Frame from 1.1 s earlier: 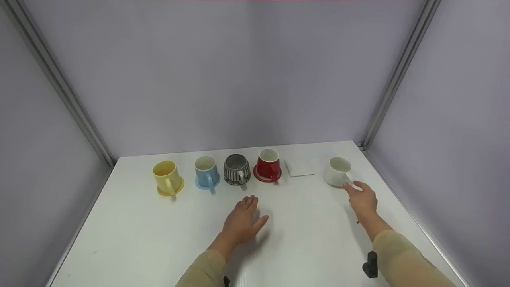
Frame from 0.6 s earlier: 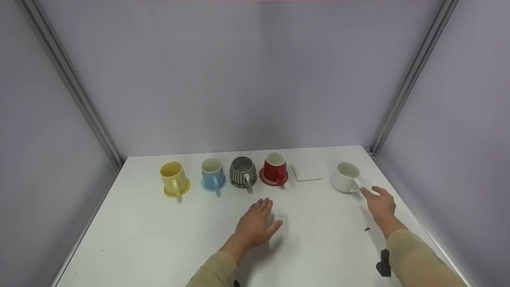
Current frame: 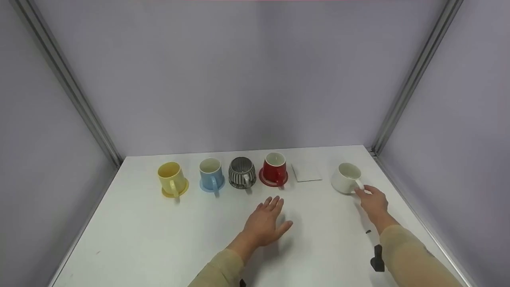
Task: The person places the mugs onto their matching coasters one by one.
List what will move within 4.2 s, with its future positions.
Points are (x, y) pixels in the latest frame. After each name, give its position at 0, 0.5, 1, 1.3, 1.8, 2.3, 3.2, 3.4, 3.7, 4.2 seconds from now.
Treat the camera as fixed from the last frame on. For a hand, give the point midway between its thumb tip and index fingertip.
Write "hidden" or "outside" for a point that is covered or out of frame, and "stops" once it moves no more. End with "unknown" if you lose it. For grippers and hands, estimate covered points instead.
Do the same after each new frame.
white mug: (346, 178) (346, 178) (346, 178) (346, 179) (347, 183) (345, 185) (344, 178) (344, 178) (343, 176) (333, 168)
left hand: (286, 210) (301, 207) (305, 201) (306, 199) (305, 196) (305, 193) stops
right hand: (360, 188) (358, 189) (357, 189) (355, 192) (354, 195) (354, 196) (353, 190) (353, 190) (352, 188) (342, 180)

